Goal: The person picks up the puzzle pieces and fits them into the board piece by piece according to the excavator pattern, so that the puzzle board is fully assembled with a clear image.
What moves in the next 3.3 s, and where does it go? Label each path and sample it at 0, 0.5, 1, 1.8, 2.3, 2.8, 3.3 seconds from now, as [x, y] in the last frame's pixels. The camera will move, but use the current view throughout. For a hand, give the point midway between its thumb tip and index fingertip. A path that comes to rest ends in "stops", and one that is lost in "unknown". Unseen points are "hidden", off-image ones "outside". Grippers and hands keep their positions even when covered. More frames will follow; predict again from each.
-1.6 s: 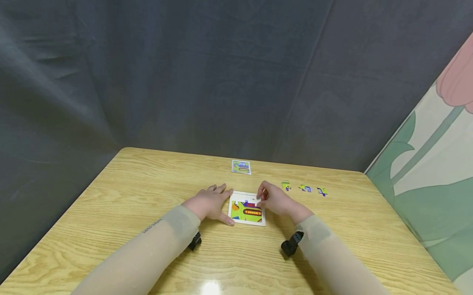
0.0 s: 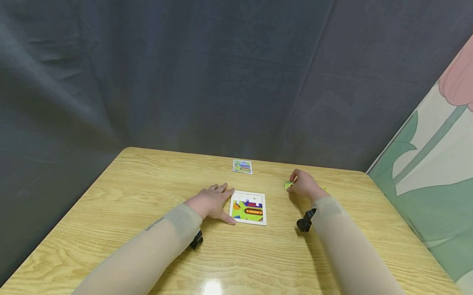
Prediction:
green puzzle piece with excavator arm: [288, 185] [260, 184] [239, 194] [238, 197] stops
right hand: [295, 186] [269, 180] [247, 190] [246, 193] [246, 194] [245, 195] [247, 192]

